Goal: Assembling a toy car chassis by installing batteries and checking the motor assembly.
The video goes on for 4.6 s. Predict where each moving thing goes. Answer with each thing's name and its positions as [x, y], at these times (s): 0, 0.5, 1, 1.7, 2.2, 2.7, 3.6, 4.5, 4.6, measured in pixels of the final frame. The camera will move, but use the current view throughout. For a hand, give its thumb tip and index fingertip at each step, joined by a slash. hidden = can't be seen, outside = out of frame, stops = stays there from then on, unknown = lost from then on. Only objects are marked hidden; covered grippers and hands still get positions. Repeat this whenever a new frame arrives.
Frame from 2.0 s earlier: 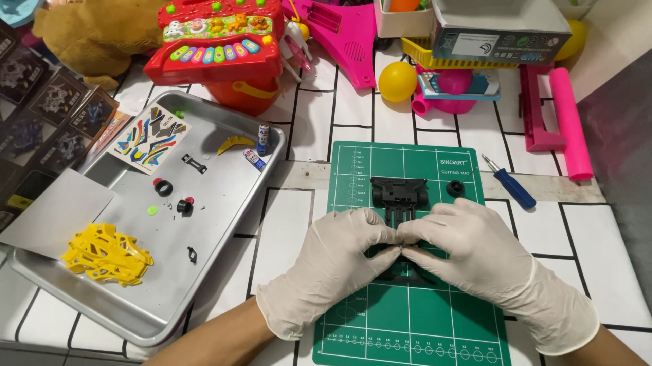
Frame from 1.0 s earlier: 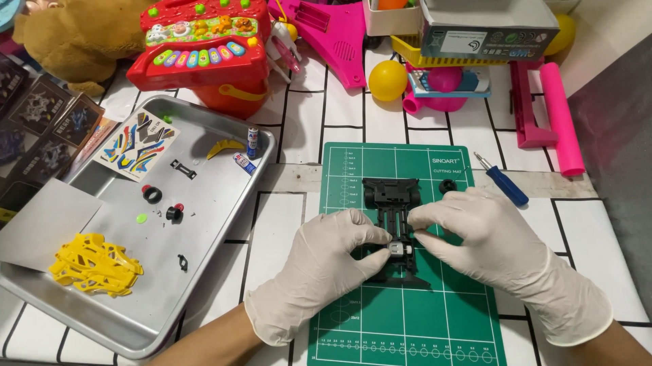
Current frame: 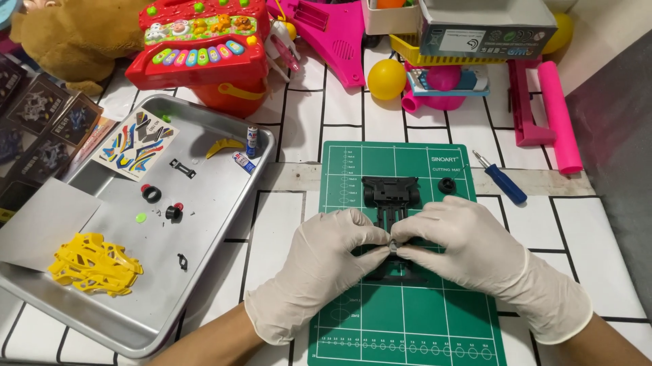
left hand: [391, 254]/[391, 240] [388, 251]/[388, 237] [382, 247]/[386, 234] [385, 240]/[383, 234] [387, 242]/[382, 233] [392, 245]/[382, 238] stops
right hand: [396, 253]/[395, 239] [414, 223]/[414, 213] [409, 236]/[405, 225] [412, 226]/[409, 215] [413, 228]/[414, 219] [413, 229]/[413, 220] stops

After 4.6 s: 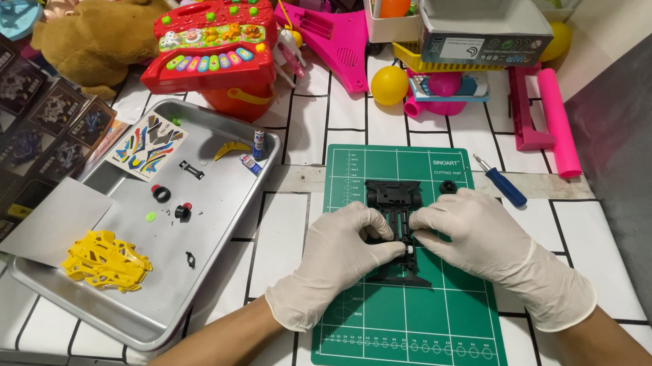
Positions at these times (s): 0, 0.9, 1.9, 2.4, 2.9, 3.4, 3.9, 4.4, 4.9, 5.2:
black ring-shaped tire: [161, 194] [161, 194] [161, 194] [161, 194] [161, 194] [162, 197] [163, 201] [156, 205] [174, 207] [174, 207]
left hand: [399, 248]/[388, 234] [387, 248]/[382, 230] [327, 199]/[344, 184] [210, 194]/[216, 175] [153, 205]/[163, 184] [157, 205]/[176, 192] [171, 210]/[169, 203] [146, 204]/[163, 197] [158, 213]/[160, 212] [144, 221]/[155, 219]
right hand: [418, 230]/[415, 226] [418, 230]/[415, 226] [421, 222]/[414, 207] [419, 224]/[417, 218] [420, 226]/[418, 220] [420, 226]/[420, 220] [422, 223]/[421, 216] [423, 224]/[421, 216] [423, 225]/[420, 217] [450, 190]/[444, 181]

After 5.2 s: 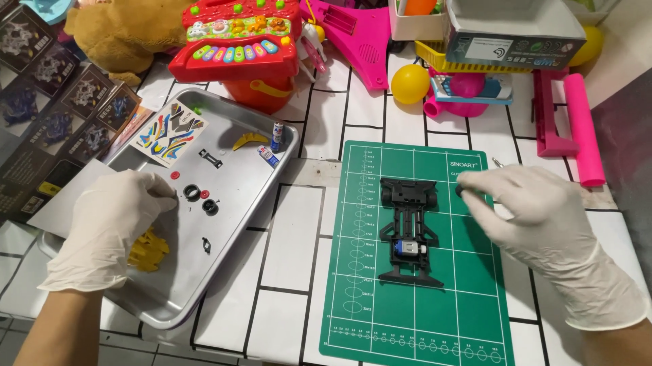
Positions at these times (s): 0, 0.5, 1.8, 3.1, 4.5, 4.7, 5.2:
black toy car chassis: [410, 227] [410, 227] [410, 227] [410, 212] [401, 199] [398, 194] [397, 195]
small silver and blue motor: [407, 247] [407, 247] hidden hidden [397, 223] [393, 218] [393, 220]
black wheel with metal axle: [459, 190] [459, 190] [477, 244] [464, 255] [436, 232] [435, 228] [424, 229]
left hand: [164, 204]/[174, 203] [202, 189]/[202, 173] [424, 261]/[431, 250] [421, 258]/[432, 253] [420, 239]/[410, 203] [414, 233]/[405, 194] [412, 229]/[403, 191]
right hand: [466, 191]/[461, 181] [482, 195]/[479, 169] [461, 259]/[455, 255] [447, 261]/[446, 264] [446, 235]/[439, 234] [442, 236]/[435, 229] [433, 236]/[423, 229]

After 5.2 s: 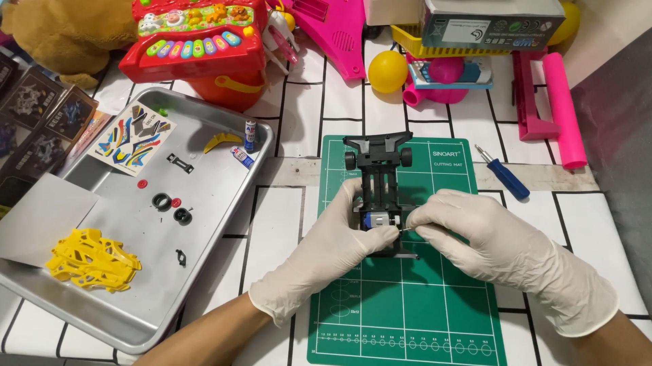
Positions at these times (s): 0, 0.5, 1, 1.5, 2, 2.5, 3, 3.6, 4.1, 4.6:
right hand: [420, 233]/[409, 227] [414, 232]/[405, 225] [408, 231]/[401, 224] [405, 223]/[394, 225] [401, 224]/[393, 226] [400, 222]/[393, 230] [406, 215]/[394, 219] [404, 220]/[395, 227] [400, 223]/[398, 229] [408, 214]/[409, 219]

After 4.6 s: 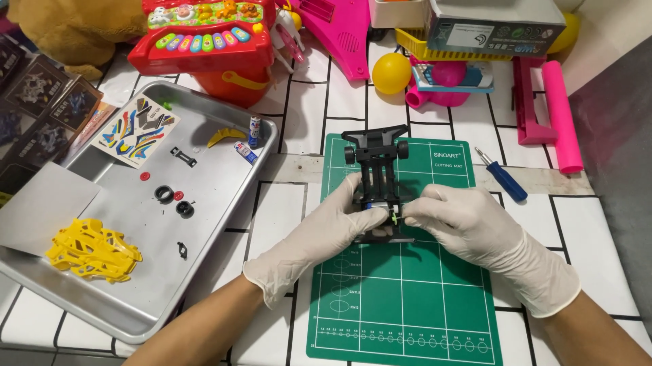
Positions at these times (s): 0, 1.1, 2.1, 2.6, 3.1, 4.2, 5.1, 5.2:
black toy car chassis: [379, 183] [375, 182] [362, 175] stops
small silver and blue motor: [377, 206] [371, 204] [362, 199] stops
black wheel with metal axle: hidden [424, 217] [426, 201] [423, 202] [422, 204] hidden [411, 207] [410, 207]
left hand: [399, 216]/[386, 185] [397, 204]/[386, 184] [380, 208]/[370, 179] [382, 208]/[371, 178] [384, 210]/[372, 181] [392, 216]/[374, 187] [386, 212]/[373, 180] [386, 212]/[374, 181]
right hand: [409, 212]/[410, 216] [408, 220]/[395, 216] [422, 214]/[414, 190] [422, 214]/[414, 190] [418, 212]/[409, 193] [399, 211]/[389, 210] [413, 218]/[403, 195] [412, 218]/[402, 195]

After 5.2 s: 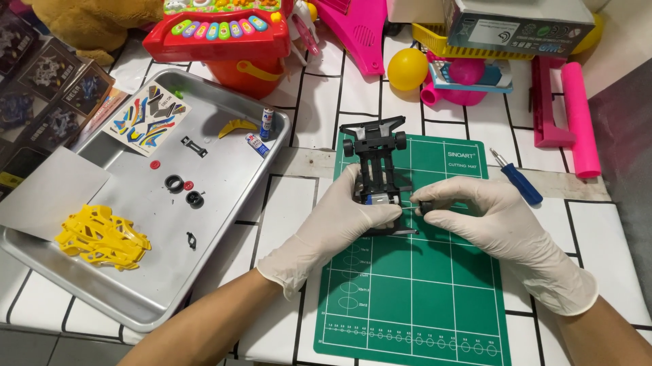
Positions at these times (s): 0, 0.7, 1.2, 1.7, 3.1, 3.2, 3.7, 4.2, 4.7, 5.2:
black toy car chassis: [378, 176] [380, 178] [380, 178] [380, 178] [381, 178] [381, 178] [382, 178] [382, 180] [386, 176] [411, 179]
small silver and blue motor: [378, 199] [380, 201] [380, 201] [380, 202] [380, 202] [381, 203] [381, 204] [381, 205] [389, 203] [406, 202]
black wheel with metal axle: [425, 206] [419, 212] [416, 211] [417, 212] [416, 213] [416, 213] [413, 214] [409, 215] [415, 209] hidden
left hand: [402, 210]/[388, 179] [402, 213]/[389, 181] [403, 213]/[389, 182] [407, 215]/[390, 187] [400, 217]/[390, 179] [401, 217]/[390, 180] [403, 216]/[393, 183] [413, 222]/[392, 190] [399, 199]/[394, 178] [420, 210]/[412, 174]
right hand: [427, 217]/[417, 194] [422, 222]/[414, 200] [418, 221]/[412, 197] [420, 219]/[411, 198] [420, 225]/[415, 199] [420, 224]/[415, 200] [416, 225]/[411, 201] [412, 222]/[405, 201] [426, 199]/[429, 188] [413, 198]/[406, 163]

